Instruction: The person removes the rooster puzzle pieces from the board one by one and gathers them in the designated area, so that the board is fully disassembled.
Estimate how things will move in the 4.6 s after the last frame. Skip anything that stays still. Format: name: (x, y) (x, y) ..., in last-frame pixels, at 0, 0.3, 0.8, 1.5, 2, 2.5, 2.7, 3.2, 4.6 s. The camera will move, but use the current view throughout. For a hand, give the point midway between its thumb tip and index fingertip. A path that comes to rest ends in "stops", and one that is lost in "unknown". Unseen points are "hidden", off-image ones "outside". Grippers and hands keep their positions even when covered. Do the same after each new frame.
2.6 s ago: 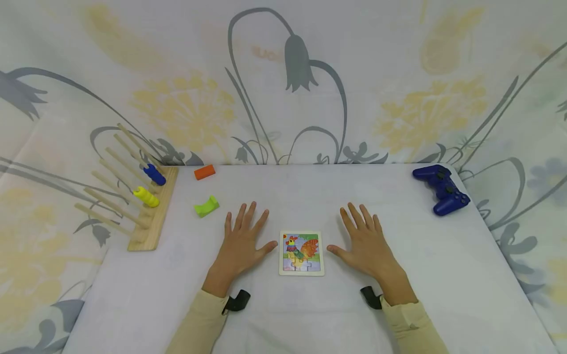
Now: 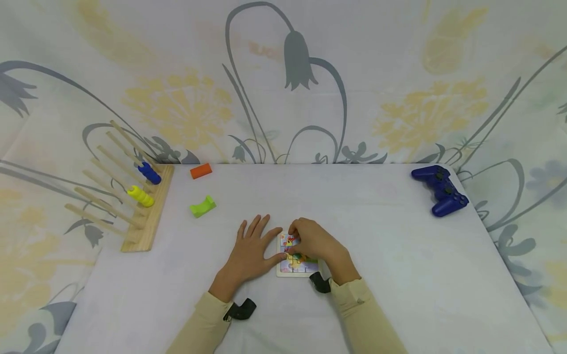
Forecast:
puzzle piece with rooster head: (287, 241) (287, 241) (287, 241) (286, 240) (290, 230) (290, 197) (287, 190) (287, 181) (287, 182)
right hand: (291, 243) (291, 243) (289, 242) (290, 241) (294, 227) (295, 198) (291, 190) (290, 181) (293, 181)

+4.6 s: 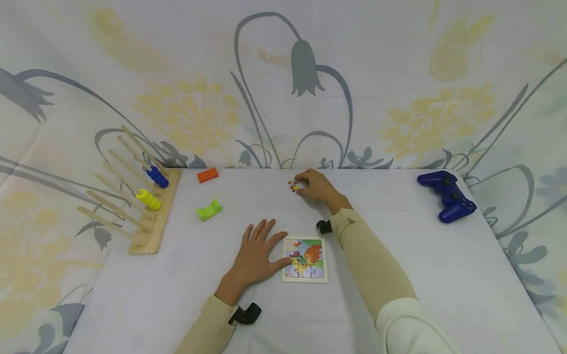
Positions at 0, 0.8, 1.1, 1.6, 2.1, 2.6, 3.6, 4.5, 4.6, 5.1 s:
right hand: (298, 185) (311, 230) (309, 248) stops

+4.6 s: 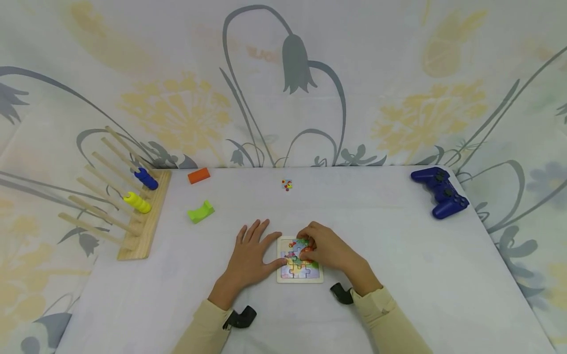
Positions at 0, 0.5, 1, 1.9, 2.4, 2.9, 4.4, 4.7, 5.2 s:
pale blue puzzle piece with red tab: (299, 245) (299, 245) (299, 246) (304, 235) (308, 220) (306, 198) (301, 183) stops
right hand: (300, 247) (301, 248) (301, 247) (306, 234) (312, 218) (310, 197) (304, 182) stops

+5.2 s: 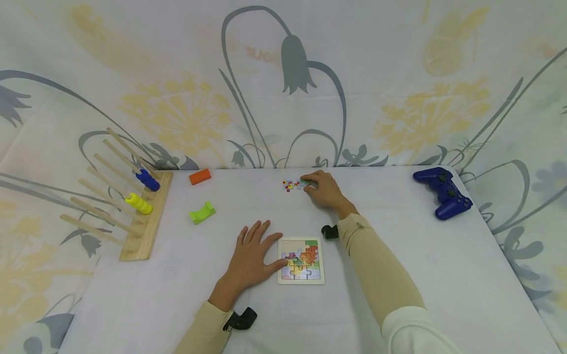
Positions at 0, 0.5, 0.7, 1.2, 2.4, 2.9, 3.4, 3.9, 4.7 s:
right hand: (305, 183) (306, 183) (307, 182) (315, 187) (318, 246) (317, 248) (315, 252) stops

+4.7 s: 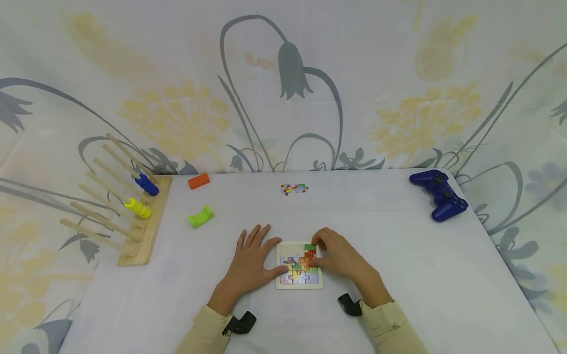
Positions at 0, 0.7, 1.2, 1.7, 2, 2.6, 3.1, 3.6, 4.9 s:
green and orange corner puzzle piece: (310, 251) (310, 251) (313, 245) (317, 238) (319, 223) (319, 197) (317, 190) stops
right hand: (312, 254) (312, 250) (314, 244) (318, 235) (321, 222) (321, 196) (319, 188) stops

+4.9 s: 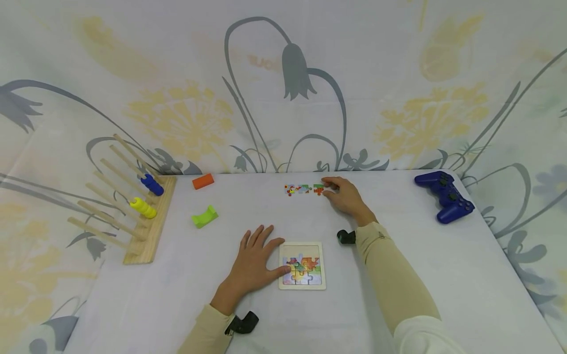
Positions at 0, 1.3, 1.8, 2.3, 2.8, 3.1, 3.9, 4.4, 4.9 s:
right hand: (325, 186) (312, 224) (300, 262) (298, 266) (298, 266) (295, 267) stops

